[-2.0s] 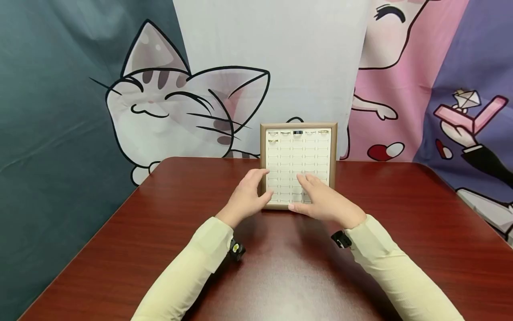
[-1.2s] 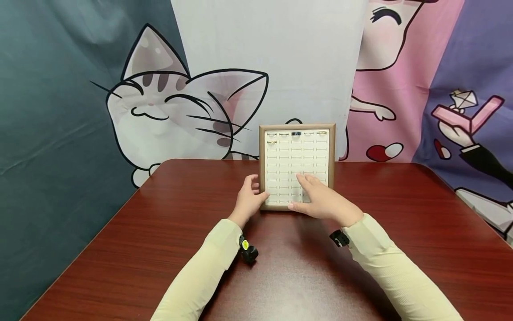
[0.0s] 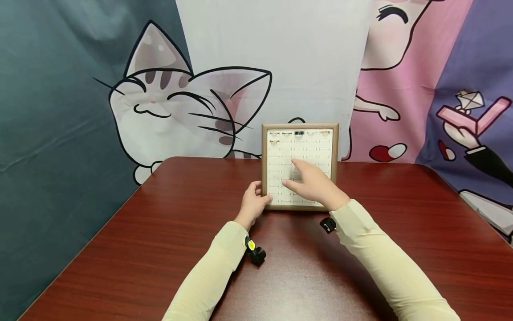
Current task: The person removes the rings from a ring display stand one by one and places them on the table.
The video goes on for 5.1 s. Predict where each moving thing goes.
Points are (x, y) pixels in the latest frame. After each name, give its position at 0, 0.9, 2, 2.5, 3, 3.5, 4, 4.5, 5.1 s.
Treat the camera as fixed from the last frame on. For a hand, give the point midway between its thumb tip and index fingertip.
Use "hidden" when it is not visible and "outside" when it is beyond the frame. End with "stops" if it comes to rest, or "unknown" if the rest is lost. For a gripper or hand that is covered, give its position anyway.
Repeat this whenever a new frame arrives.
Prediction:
thin silver ring: (274, 134) (274, 134) (274, 134) (274, 134) (274, 133) (274, 132) (274, 133) (275, 133) (291, 139)
right hand: (287, 170) (281, 147) (277, 133) (276, 133) (276, 134) (276, 135) (277, 135) (277, 133) (292, 139)

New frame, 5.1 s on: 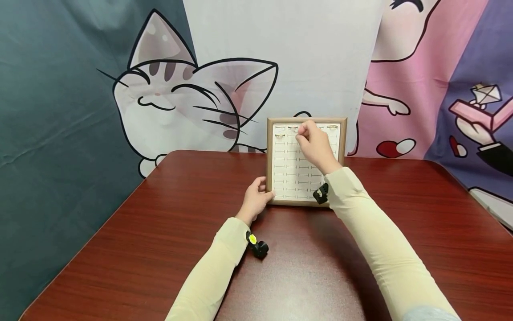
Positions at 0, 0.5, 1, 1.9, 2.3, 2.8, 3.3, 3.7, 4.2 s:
thin silver ring: (297, 134) (324, 143) (339, 149) (364, 176) (365, 189) (364, 207) (362, 214) (363, 216) (362, 218)
right hand: (299, 134) (328, 143) (342, 150) (368, 178) (370, 193) (367, 210) (367, 218) (366, 221) (366, 225)

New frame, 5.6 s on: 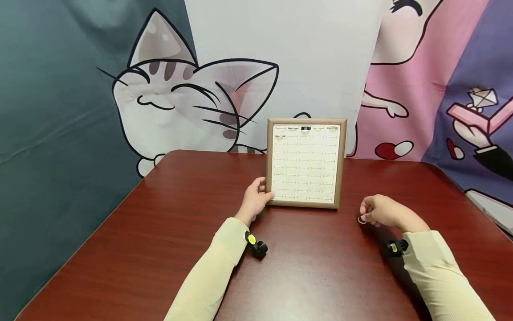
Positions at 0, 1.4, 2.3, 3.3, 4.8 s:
right hand: (364, 219) (331, 173) (315, 155) (302, 145) (297, 132)

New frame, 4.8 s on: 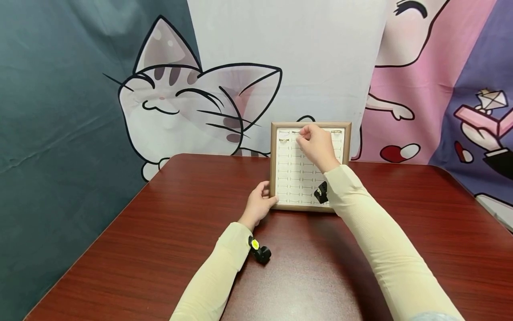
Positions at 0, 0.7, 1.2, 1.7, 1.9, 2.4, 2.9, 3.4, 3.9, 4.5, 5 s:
thin dark metal ring: (296, 133) (296, 133) (296, 133) (297, 132) (296, 132) (297, 133) (298, 133) (301, 134) (308, 140) (316, 146) (324, 150)
right hand: (300, 135) (300, 134) (300, 135) (300, 133) (300, 133) (300, 134) (301, 134) (302, 134) (311, 141) (319, 148) (328, 153)

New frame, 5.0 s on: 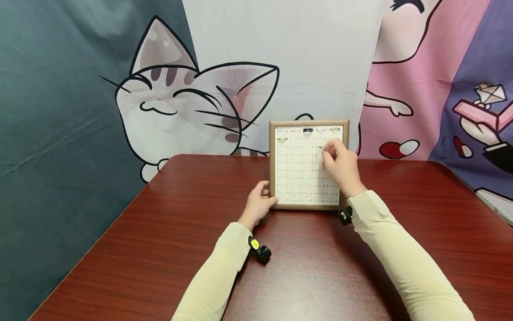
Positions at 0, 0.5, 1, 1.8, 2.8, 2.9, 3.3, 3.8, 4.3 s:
thin dark metal ring: (322, 148) (330, 153) (340, 154) (351, 159) (374, 192) (374, 195) (374, 211) (373, 221) (377, 221)
right hand: (326, 151) (335, 154) (344, 156) (356, 163) (380, 194) (379, 198) (378, 214) (377, 227) (383, 227)

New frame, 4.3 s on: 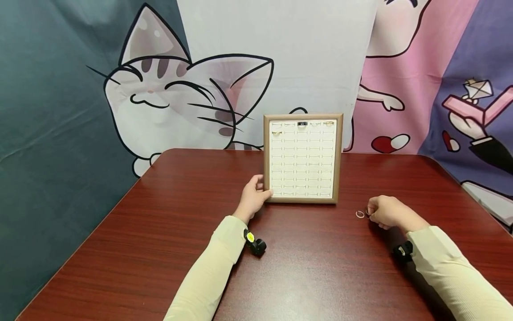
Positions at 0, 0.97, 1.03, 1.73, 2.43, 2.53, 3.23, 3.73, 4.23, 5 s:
right hand: (374, 220) (371, 217) (370, 214) (342, 174) (319, 150) (318, 148) (313, 133) (310, 127) (307, 125) (303, 124)

